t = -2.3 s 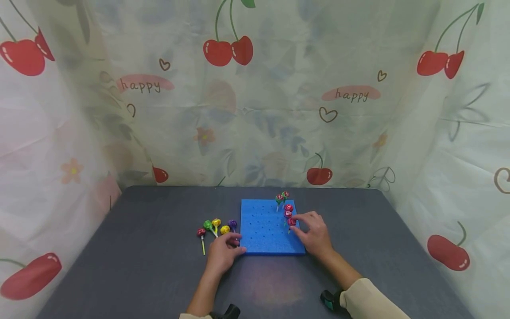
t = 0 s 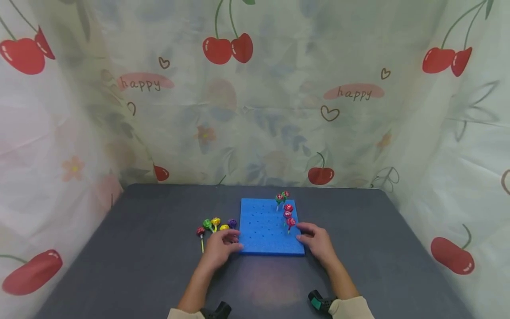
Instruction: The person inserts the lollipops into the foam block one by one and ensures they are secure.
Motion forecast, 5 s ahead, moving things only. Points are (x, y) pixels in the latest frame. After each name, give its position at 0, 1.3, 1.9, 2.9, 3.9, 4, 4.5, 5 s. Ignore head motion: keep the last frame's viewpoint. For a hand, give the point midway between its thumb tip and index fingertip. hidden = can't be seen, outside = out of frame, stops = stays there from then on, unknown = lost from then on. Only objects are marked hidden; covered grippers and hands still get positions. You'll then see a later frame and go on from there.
purple lollipop: (233, 223) (233, 223) (232, 223) (234, 209) (244, 205) (246, 205) (249, 206) (251, 209)
left hand: (242, 235) (236, 216) (234, 220) (236, 205) (245, 202) (247, 202) (250, 203) (252, 207)

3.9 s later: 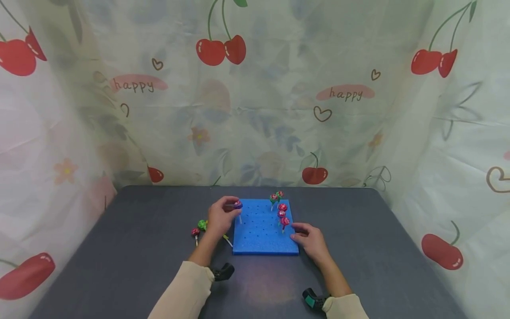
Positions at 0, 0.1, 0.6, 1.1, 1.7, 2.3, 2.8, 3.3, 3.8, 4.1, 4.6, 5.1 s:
purple lollipop: (238, 205) (240, 205) (243, 206) (245, 209) (245, 211) (250, 214) stops
left hand: (240, 202) (241, 203) (245, 203) (247, 207) (247, 209) (243, 208) (235, 213) (225, 219) (221, 221) (220, 222) (216, 215) (215, 215)

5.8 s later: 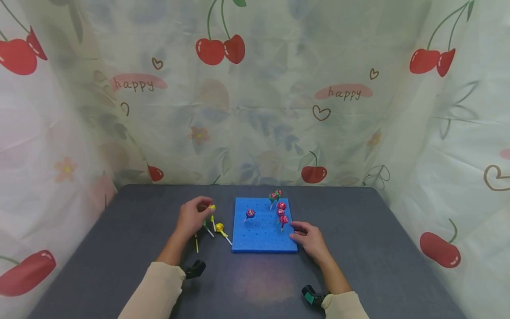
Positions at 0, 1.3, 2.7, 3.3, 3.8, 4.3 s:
yellow lollipop: (212, 208) (247, 213) (249, 218) stops
left hand: (215, 204) (249, 212) (253, 217) (253, 217) (243, 217) (224, 219)

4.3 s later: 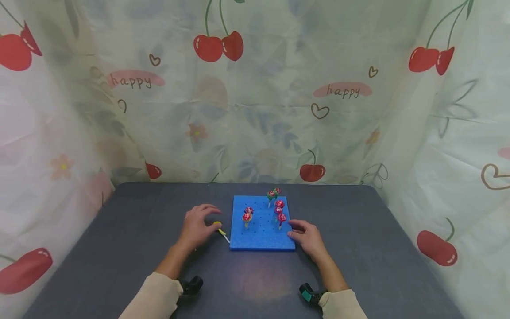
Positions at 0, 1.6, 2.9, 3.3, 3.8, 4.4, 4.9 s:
yellow lollipop: (218, 225) (217, 221) (233, 215) (236, 216) (237, 218) (239, 219) (240, 222)
left hand: (222, 217) (220, 217) (237, 213) (240, 215) (241, 216) (243, 218) (244, 221)

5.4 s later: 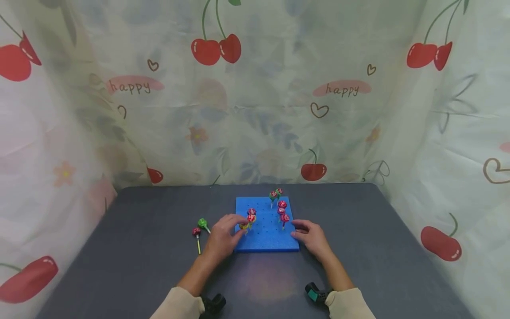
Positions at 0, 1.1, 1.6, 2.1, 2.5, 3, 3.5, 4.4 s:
left hand: (248, 225) (248, 224) (234, 223) (222, 222) (218, 220) (212, 216) stops

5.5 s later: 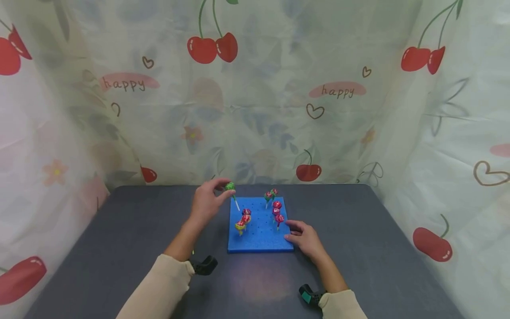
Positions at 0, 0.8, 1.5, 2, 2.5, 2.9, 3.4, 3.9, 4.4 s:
green lollipop: (230, 187) (253, 208) (257, 213) stops
left hand: (233, 186) (256, 205) (260, 211) (260, 211) (262, 211) (261, 213) (261, 213) (259, 211) (253, 211)

